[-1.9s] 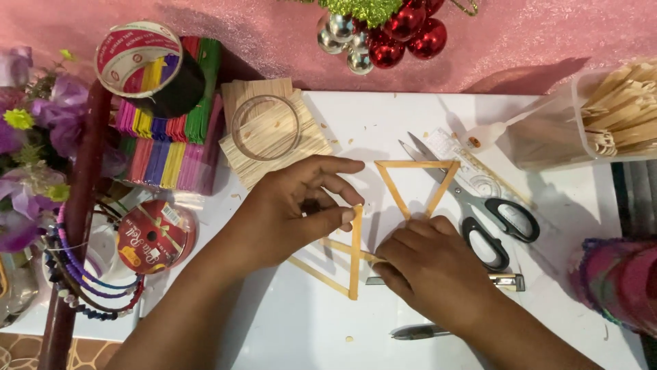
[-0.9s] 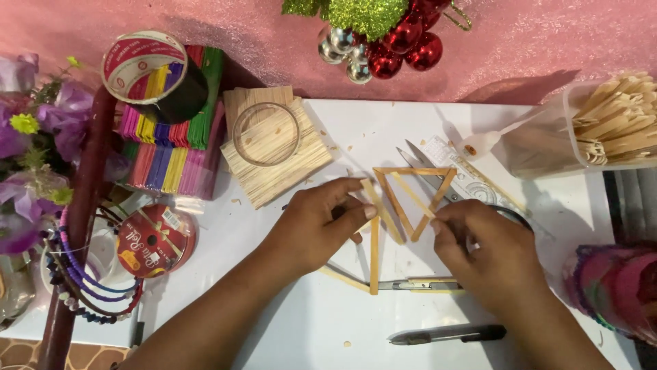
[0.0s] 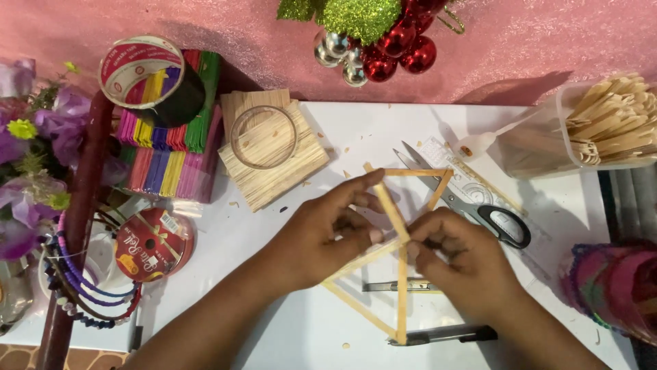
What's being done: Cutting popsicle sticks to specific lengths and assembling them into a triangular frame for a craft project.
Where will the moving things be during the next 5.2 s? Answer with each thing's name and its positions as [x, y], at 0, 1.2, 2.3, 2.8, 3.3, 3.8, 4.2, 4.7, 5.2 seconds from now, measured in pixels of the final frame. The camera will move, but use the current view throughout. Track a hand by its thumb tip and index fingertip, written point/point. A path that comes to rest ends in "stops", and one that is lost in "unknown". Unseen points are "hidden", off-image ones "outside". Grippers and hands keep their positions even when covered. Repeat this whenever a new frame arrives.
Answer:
popsicle stick triangle frame: [376, 288] [399, 245] [396, 247] [388, 245] [362, 250] [370, 246] [367, 237] stops
popsicle stick triangle frame: [413, 194] [413, 194] [413, 194] [413, 194] [413, 194] [432, 189] [438, 192] stops
cut popsicle stick: [368, 258] [399, 218] [401, 217] [389, 222] [360, 227] [367, 223] [364, 212] [373, 223] [367, 221]
cut popsicle stick: [388, 206] [405, 202] [403, 211] [394, 216] [370, 224] [399, 188] [416, 185] [353, 248] [347, 238]
left hand: [377, 236]/[382, 175] [364, 220]/[367, 194] [359, 216]/[364, 201] [350, 218]/[358, 207] [328, 227]/[327, 229] [328, 231]/[329, 232] [325, 223]/[325, 220] [332, 216]/[344, 210] [317, 221]/[340, 213]
right hand: [409, 251]/[415, 249] [442, 228]/[445, 219] [443, 232]/[438, 219] [429, 231]/[425, 223] [390, 235]/[385, 223] [417, 210]/[416, 193] [441, 207]/[442, 201] [382, 292]/[382, 293] [372, 265]/[379, 267]

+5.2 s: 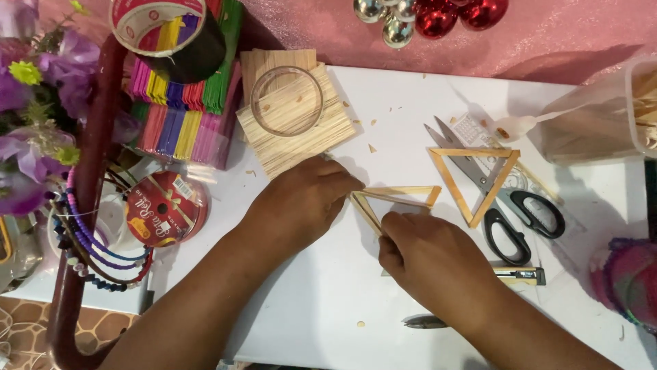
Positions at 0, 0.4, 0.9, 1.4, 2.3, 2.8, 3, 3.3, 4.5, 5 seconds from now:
popsicle stick triangle frame: [395, 216] [396, 216] [393, 243] [388, 233] [394, 235] [390, 235] stops
cut popsicle stick: [394, 198] [383, 203] [391, 217] [392, 232] [388, 230] [387, 232] [388, 232] [390, 233] [393, 235] [378, 190]
cut popsicle stick: [369, 215] [379, 212] [403, 210] [394, 183] [403, 210] [402, 210] [401, 211] [402, 209] [401, 196] [405, 201]
small glue bottle with long nozzle: [513, 128] [513, 128] [513, 128] [513, 128] [450, 115] [357, 85] [346, 82] [352, 86] [345, 92] [345, 92]
left hand: [341, 195]/[365, 188] [346, 191]/[361, 191] [364, 211]/[378, 195] [383, 215]/[374, 202] [375, 210]/[388, 183] [379, 219]/[383, 196] [378, 219]/[384, 196] [378, 218]/[383, 193] [381, 224]/[383, 209] [368, 218]/[367, 206]
right hand: [393, 245]/[401, 247] [397, 223]/[408, 226] [406, 216]/[418, 219] [416, 217]/[441, 226] [466, 109]/[471, 108] [359, 86]/[356, 78] [354, 92]/[351, 76] [354, 105]/[348, 81] [413, 216]/[415, 206] [420, 220]/[420, 216]

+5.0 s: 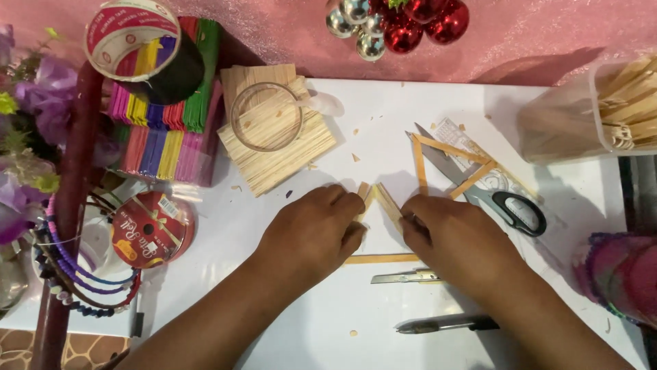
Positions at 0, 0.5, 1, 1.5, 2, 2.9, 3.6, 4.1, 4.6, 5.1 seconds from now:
cut popsicle stick: [362, 197] [365, 205] [361, 209] [362, 201] [357, 217] [355, 211] [355, 218] [357, 215] [361, 203] [358, 209]
left hand: [354, 226]/[353, 214] [349, 225]/[356, 212] [352, 225]/[361, 205] [350, 229]/[363, 211] [352, 276]/[361, 223] [345, 253]/[360, 206] [349, 262]/[363, 207] [353, 262]/[362, 206] [346, 215]/[355, 214] [350, 222]/[363, 184]
right hand: [406, 225]/[406, 220] [396, 238]/[397, 222] [396, 239]/[392, 224] [397, 241]/[390, 222] [397, 240]/[389, 225] [404, 223]/[392, 211] [402, 228]/[393, 211] stops

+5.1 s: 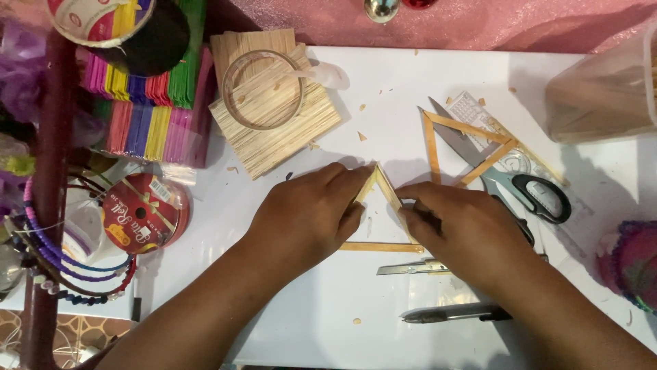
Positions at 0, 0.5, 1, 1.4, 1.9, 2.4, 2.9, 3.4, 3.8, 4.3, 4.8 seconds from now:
left hand: [354, 207]/[369, 165] [354, 208]/[370, 170] [354, 205]/[374, 163] [356, 203]/[369, 169] [353, 202]/[368, 172] [354, 202]/[366, 175] [355, 202]/[368, 169] [356, 199]/[362, 180] [359, 197]/[369, 166] [361, 198]/[371, 166] [360, 199]/[375, 164]

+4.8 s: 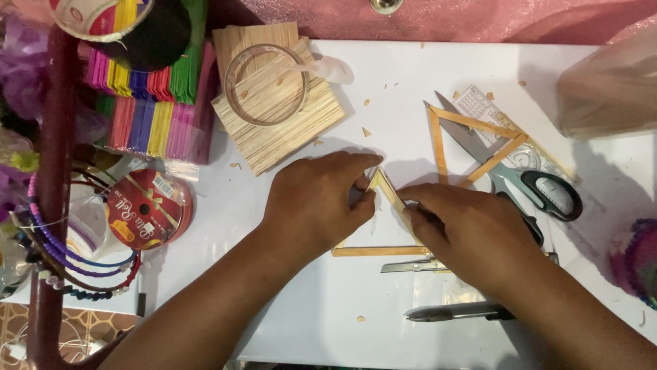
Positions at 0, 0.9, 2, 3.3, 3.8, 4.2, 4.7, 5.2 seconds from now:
popsicle stick triangle frame: [380, 225] [380, 225] [369, 227] [396, 243] [399, 231] [386, 222] stops
cut popsicle stick: [369, 184] [369, 184] [369, 181] [383, 187] [384, 186] [357, 170] [363, 160] [387, 176]
cut popsicle stick: [395, 195] [396, 196] [401, 187] [407, 199] [412, 192] [401, 202] [401, 202] hidden
yellow utility knife: [435, 265] [435, 265] [435, 265] [435, 265] [435, 265] [435, 265] [449, 268] [485, 194]
left hand: [363, 196]/[379, 160] [366, 195]/[380, 166] [355, 191]/[366, 172] [388, 198]/[392, 176] [386, 193]/[385, 184] [370, 181]/[370, 181] [358, 168]/[362, 172] [378, 190]/[394, 176]
right hand: [414, 214]/[402, 194] [415, 214]/[401, 194] [422, 215]/[415, 200] [438, 218]/[432, 195] [443, 211]/[437, 192] [447, 207]/[440, 173] [451, 272]/[447, 257] [459, 205]/[449, 160]

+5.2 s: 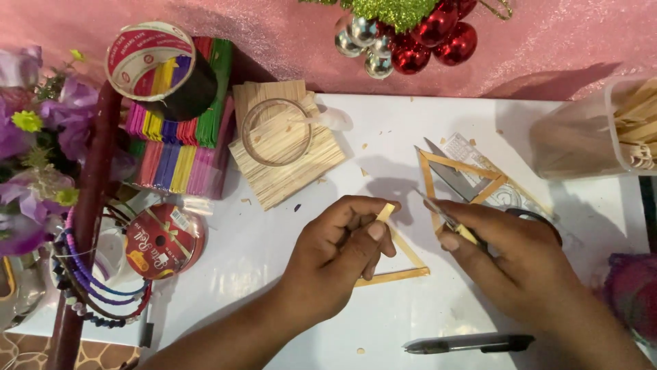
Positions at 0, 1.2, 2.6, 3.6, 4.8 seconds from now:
yellow utility knife: [464, 233] [430, 236] [419, 241] [412, 233] [414, 231]
left hand: [375, 228]/[389, 215] [378, 227]/[388, 220] [385, 234]/[401, 222] [387, 234]/[404, 224] [386, 232]/[401, 218]
right hand: [447, 241]/[436, 201] [431, 248]/[422, 224] [429, 259]/[411, 223] [429, 253]/[408, 216] [428, 250]/[409, 214]

